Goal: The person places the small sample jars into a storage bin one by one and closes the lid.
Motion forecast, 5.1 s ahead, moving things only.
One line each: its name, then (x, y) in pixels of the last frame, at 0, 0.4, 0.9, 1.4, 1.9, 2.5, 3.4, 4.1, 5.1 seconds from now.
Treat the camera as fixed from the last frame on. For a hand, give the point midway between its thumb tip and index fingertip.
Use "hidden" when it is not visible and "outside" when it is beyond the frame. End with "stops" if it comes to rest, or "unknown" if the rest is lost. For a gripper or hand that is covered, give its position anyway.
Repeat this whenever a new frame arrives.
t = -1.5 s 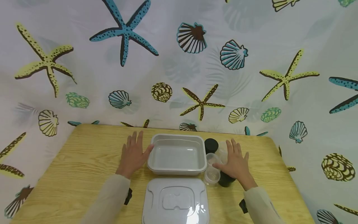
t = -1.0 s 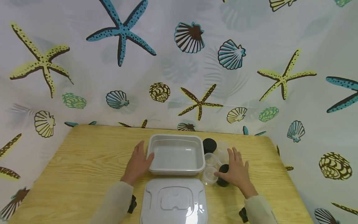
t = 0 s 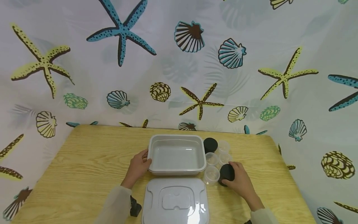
small black lidded jar: (227, 174) (227, 176) (228, 176) (228, 176) (229, 176) (231, 173) (228, 168) (219, 159) (205, 153)
right hand: (212, 165) (212, 166) (212, 167) (213, 167) (214, 167) (215, 164) (212, 159) (205, 152) (192, 146)

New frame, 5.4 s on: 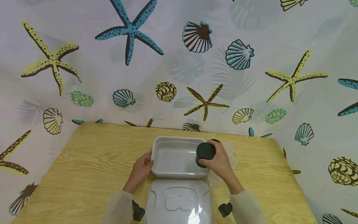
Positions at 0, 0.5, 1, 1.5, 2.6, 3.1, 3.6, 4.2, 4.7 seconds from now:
small black lidded jar: (205, 154) (199, 153) (193, 152) (189, 151) (177, 151) (170, 151) (168, 151) stops
right hand: (192, 146) (186, 146) (181, 144) (177, 144) (166, 145) (160, 145) (158, 144) stops

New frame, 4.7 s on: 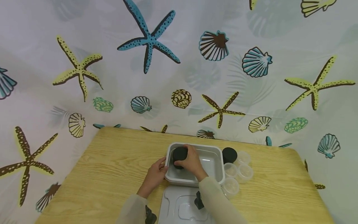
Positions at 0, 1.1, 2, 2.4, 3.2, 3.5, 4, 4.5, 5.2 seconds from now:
right hand: (170, 149) (180, 146) (189, 147) (194, 148) (204, 152) (208, 155) (211, 158) (213, 162) (216, 167)

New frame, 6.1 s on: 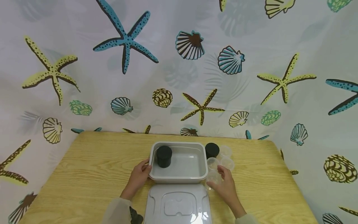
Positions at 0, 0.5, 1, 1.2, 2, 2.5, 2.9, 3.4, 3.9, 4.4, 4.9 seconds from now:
small clear plastic jar: (213, 180) (213, 179) (213, 179) (214, 180) (214, 180) (215, 180) (216, 179) (219, 177) (220, 173) (219, 167) (216, 164)
right hand: (200, 168) (199, 170) (199, 171) (199, 171) (199, 172) (200, 171) (201, 170) (204, 168) (204, 165) (204, 159) (202, 156)

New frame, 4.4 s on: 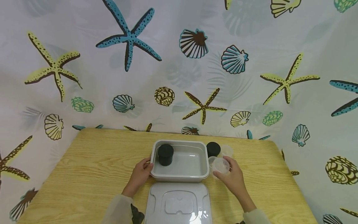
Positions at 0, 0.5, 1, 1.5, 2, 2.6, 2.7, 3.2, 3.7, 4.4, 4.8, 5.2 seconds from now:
small clear plastic jar: (220, 167) (218, 163) (213, 161) (207, 160) (202, 160) (196, 161) (194, 161) (188, 162) (181, 162) (173, 164) (170, 164) (168, 165)
right hand: (205, 159) (203, 156) (198, 153) (193, 152) (188, 153) (182, 154) (180, 155) (175, 155) (169, 155) (161, 158) (159, 158) (157, 159)

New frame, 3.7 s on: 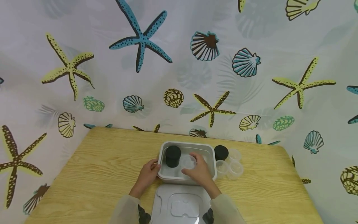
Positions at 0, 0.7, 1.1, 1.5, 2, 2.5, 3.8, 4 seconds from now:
small clear plastic jar: (189, 164) (180, 166) (177, 166) (175, 166) (173, 167) stops
right hand: (176, 156) (169, 159) (166, 159) (164, 160) (163, 161) (163, 161) (166, 161) (167, 161)

